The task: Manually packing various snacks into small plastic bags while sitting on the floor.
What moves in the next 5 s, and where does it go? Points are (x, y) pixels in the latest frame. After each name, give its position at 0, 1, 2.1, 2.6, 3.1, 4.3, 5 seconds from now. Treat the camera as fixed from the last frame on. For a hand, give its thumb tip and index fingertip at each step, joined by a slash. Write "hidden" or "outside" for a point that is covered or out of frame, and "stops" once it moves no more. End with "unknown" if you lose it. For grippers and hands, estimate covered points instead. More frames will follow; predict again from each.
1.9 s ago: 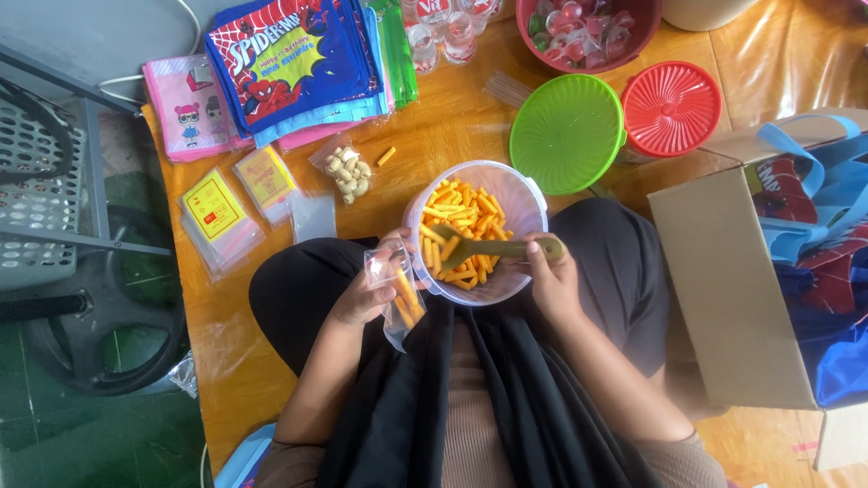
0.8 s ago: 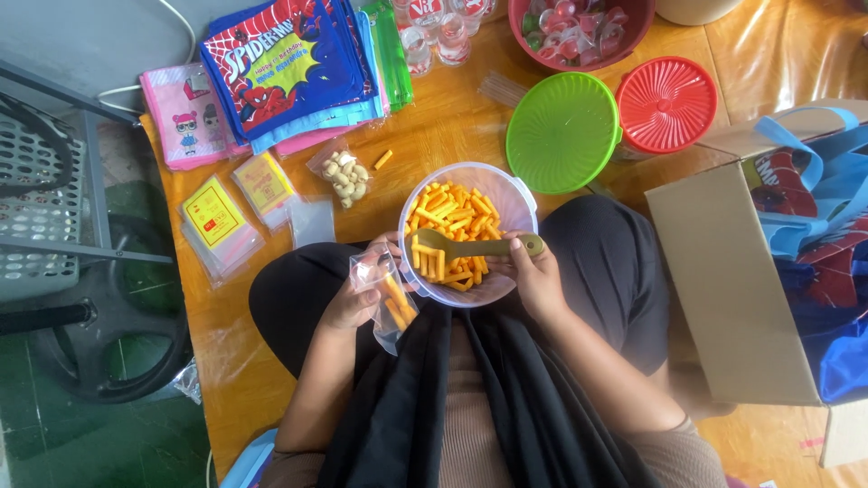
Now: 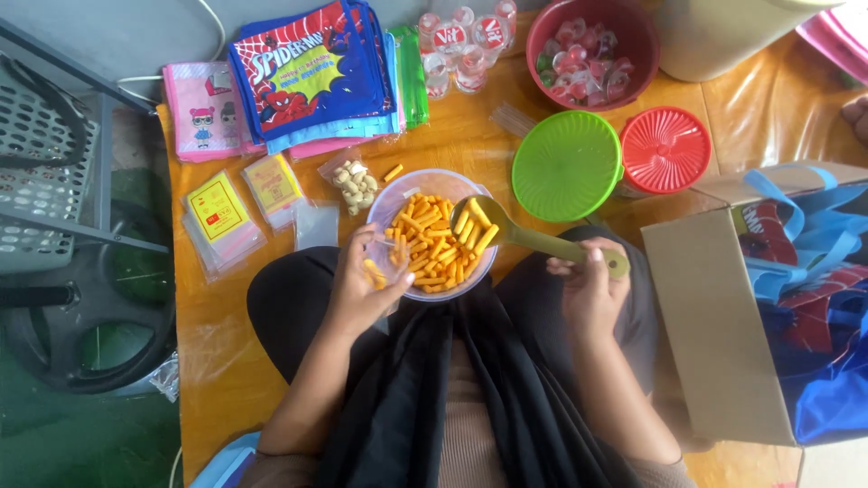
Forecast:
olive green plastic spoon: (536, 240) (476, 252) (500, 254) (530, 278) (523, 263) (546, 241) (491, 233)
small clear zip bag of orange snack sticks: (382, 267) (427, 226) (398, 287) (404, 287) (390, 277) (419, 246) (403, 240)
clear round tub of orange snack sticks: (433, 235) (433, 235) (458, 260) (465, 258) (427, 247) stops
left hand: (415, 280)/(383, 240) (448, 244)/(418, 198) (416, 287)/(410, 246) (426, 294)/(425, 254) (408, 280)/(408, 245) (440, 266)/(415, 220) (431, 256)/(405, 221)
right hand: (600, 251)/(594, 244) (501, 310)/(495, 299) (507, 248)/(512, 245) (564, 261)/(552, 264) (579, 253)/(567, 253) (628, 235)/(617, 233) (516, 252)/(512, 243)

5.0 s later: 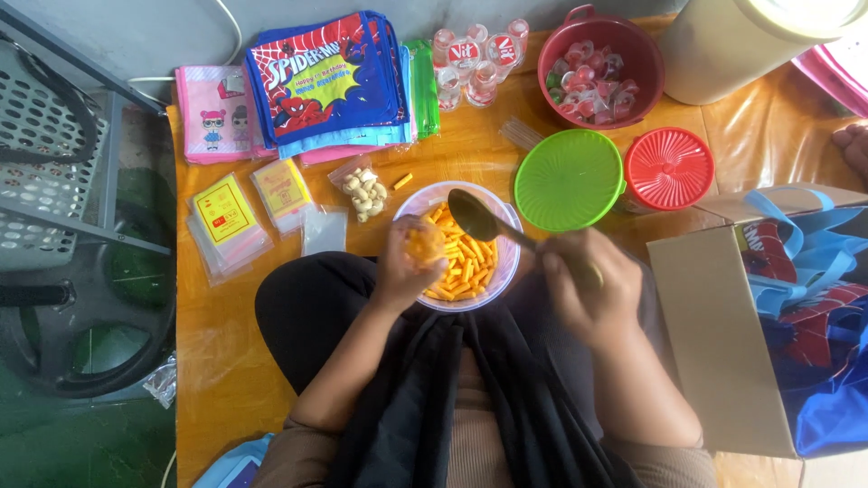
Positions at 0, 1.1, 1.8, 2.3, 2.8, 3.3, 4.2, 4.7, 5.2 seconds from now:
olive green plastic spoon: (521, 239) (535, 271) (548, 269) (551, 261) (550, 257) (547, 256) (547, 257) (535, 282) (520, 290)
small clear zip bag of orange snack sticks: (423, 245) (414, 303) (403, 292) (401, 292) (397, 292) (400, 291) (403, 284) (425, 308) (433, 318)
clear round tub of orange snack sticks: (456, 245) (491, 267) (477, 254) (477, 254) (477, 254) (477, 254) (477, 254) (506, 264) (514, 266)
left hand: (450, 262)/(425, 227) (435, 298)/(432, 262) (429, 283)/(426, 256) (423, 280)/(417, 258) (421, 284)/(415, 259) (422, 283)/(417, 257) (426, 276)/(422, 249) (432, 300)/(450, 271) (437, 320)/(461, 281)
right hand: (545, 257)/(541, 248) (560, 259)/(551, 260) (599, 271)/(588, 273) (605, 266)/(594, 266) (603, 265)/(592, 264) (604, 264)/(594, 264) (609, 264)/(598, 264) (587, 276)/(579, 279) (550, 279)/(542, 281)

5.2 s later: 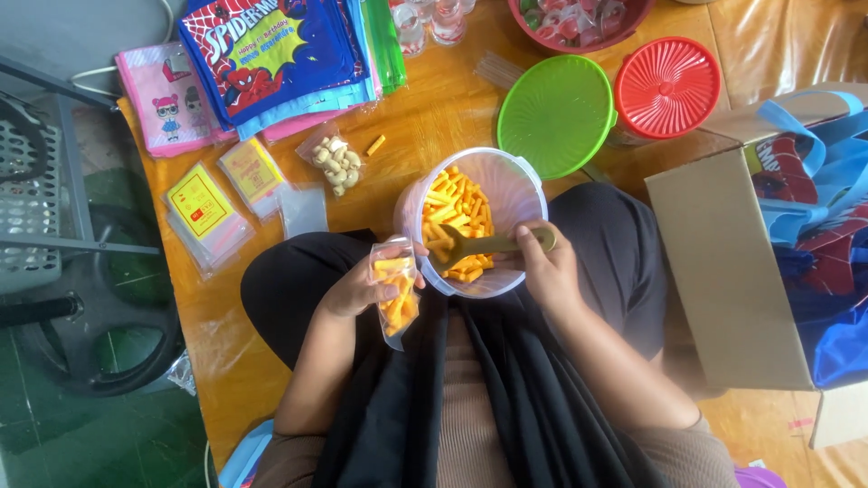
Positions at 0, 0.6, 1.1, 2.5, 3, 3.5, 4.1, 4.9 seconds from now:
olive green plastic spoon: (491, 244) (491, 230) (503, 221) (414, 238) (467, 186) (448, 194) stops
small clear zip bag of orange snack sticks: (395, 290) (378, 289) (368, 274) (401, 208) (383, 212) (401, 205) (412, 214) (428, 211)
clear round tub of orange snack sticks: (475, 222) (466, 220) (421, 202) stops
left hand: (396, 293)/(423, 246) (376, 284)/(405, 244) (380, 271)/(383, 235) (425, 223)/(386, 183) (415, 227)/(377, 182) (445, 247)/(390, 190) (434, 235)/(415, 200) (412, 233)/(414, 203)
right hand: (521, 229)/(512, 232) (541, 226)/(529, 229) (572, 218)/(560, 220) (432, 286)/(426, 274) (496, 203)/(491, 193) (418, 236)/(414, 192) (426, 232)/(424, 193) (437, 224)/(440, 193)

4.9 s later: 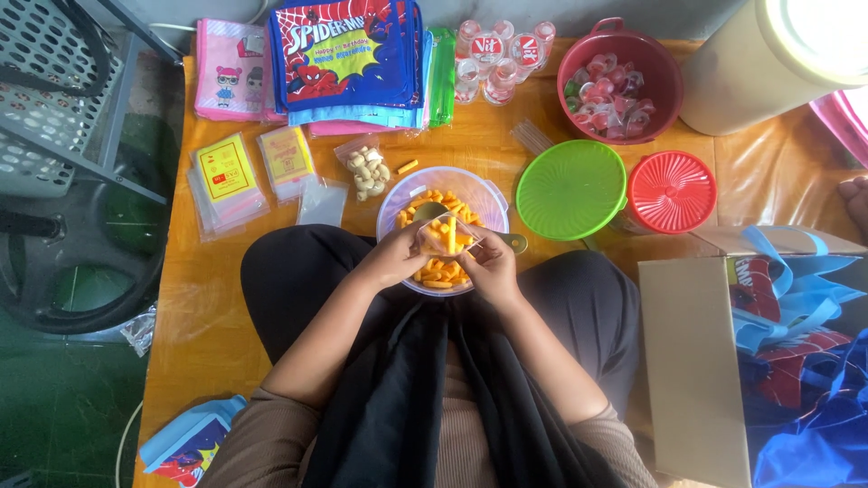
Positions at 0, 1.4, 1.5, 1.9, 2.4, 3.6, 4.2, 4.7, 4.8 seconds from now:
olive green plastic spoon: (480, 233) (480, 233) (480, 233) (480, 233) (480, 233) (480, 233) (480, 233) (475, 234) (463, 230)
small clear zip bag of orange snack sticks: (448, 240) (444, 244) (442, 245) (443, 257) (446, 255) (447, 254) (432, 245) (410, 243) (421, 251)
left hand: (427, 256)/(437, 229) (459, 275)/(446, 213) (464, 271)/(454, 220) (437, 237)/(436, 236) (431, 228)/(437, 224) (455, 252)/(450, 234) (460, 270)/(426, 197) (428, 254)/(406, 197) (432, 264)/(420, 196)
right hand: (452, 255)/(463, 228) (466, 243)/(461, 231) (465, 245)/(460, 233) (455, 252)/(462, 227) (480, 233)/(477, 238) (466, 240)/(476, 238) (456, 258)/(458, 257) (495, 253)/(509, 228) (479, 245)/(486, 228)

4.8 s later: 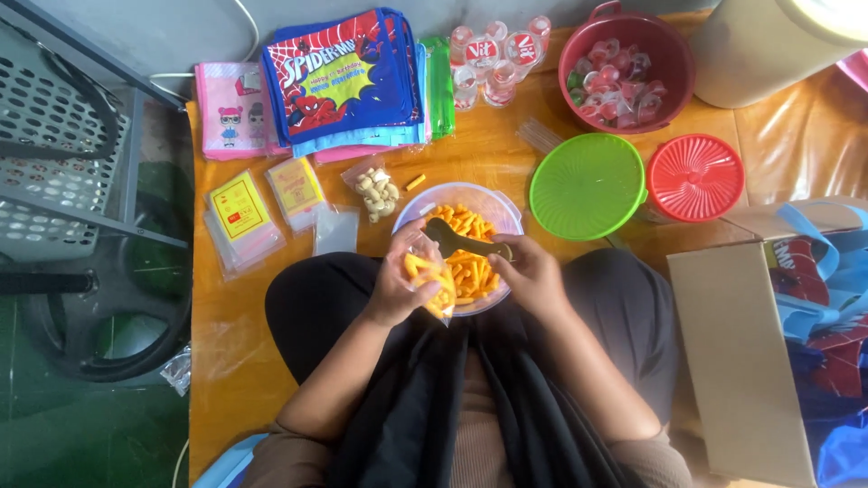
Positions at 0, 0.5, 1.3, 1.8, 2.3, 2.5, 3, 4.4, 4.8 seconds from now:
olive green plastic spoon: (471, 245) (491, 250) (546, 300) (553, 286) (557, 281) (559, 278) (564, 273) (564, 273) (562, 286)
small clear zip bag of orange snack sticks: (429, 279) (363, 286) (411, 302) (411, 299) (409, 299) (410, 299) (413, 298) (415, 300) (435, 315)
clear round tub of orange snack sticks: (457, 248) (457, 248) (494, 267) (496, 261) (496, 261) (496, 261) (496, 261) (496, 261) (519, 269)
left hand: (442, 292)/(422, 222) (388, 271)/(377, 234) (440, 304)/(444, 261) (431, 289)/(433, 256) (432, 284)/(427, 258) (436, 284)/(429, 257) (436, 286)/(430, 258) (437, 286)/(431, 258) (457, 308)/(454, 270)
right hand: (489, 260)/(494, 242) (495, 276)/(487, 268) (575, 295)/(569, 293) (597, 290)/(591, 286) (602, 291)/(597, 284) (603, 288)/(599, 282) (610, 285)/(605, 278) (607, 284)/(604, 278) (596, 294)/(593, 289)

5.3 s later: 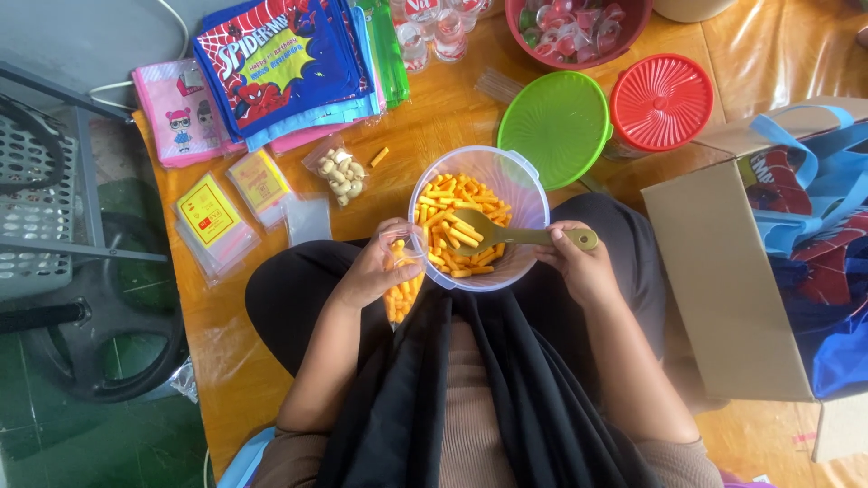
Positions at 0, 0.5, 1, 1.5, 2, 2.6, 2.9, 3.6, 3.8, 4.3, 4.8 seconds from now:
olive green plastic spoon: (521, 236) (528, 226) (419, 269) (355, 341) (476, 206) (391, 220) stops
small clear zip bag of orange snack sticks: (403, 279) (386, 253) (411, 210) (420, 211) (414, 206) (416, 203) (425, 205) (436, 221) (431, 234) (436, 240) (434, 248)
clear round tub of orange snack sticks: (477, 218) (434, 217) stops
left hand: (421, 271)/(418, 231) (413, 251)/(381, 211) (438, 219)/(407, 178) (451, 222)/(411, 178) (437, 209)/(405, 186) (444, 243)/(397, 181) (446, 225)/(421, 195) (430, 227)/(439, 187) (410, 247)/(438, 191) (426, 235)/(439, 196) (425, 222)/(447, 226)
right hand: (557, 231)/(552, 227) (588, 217)/(583, 213) (502, 251)/(501, 241) (463, 297)/(456, 289) (532, 201)/(533, 193) (430, 221)/(433, 190) (460, 200)/(460, 185) (468, 201)/(460, 196) (456, 214)/(452, 198) (457, 220)/(462, 201) (449, 235)/(453, 224)

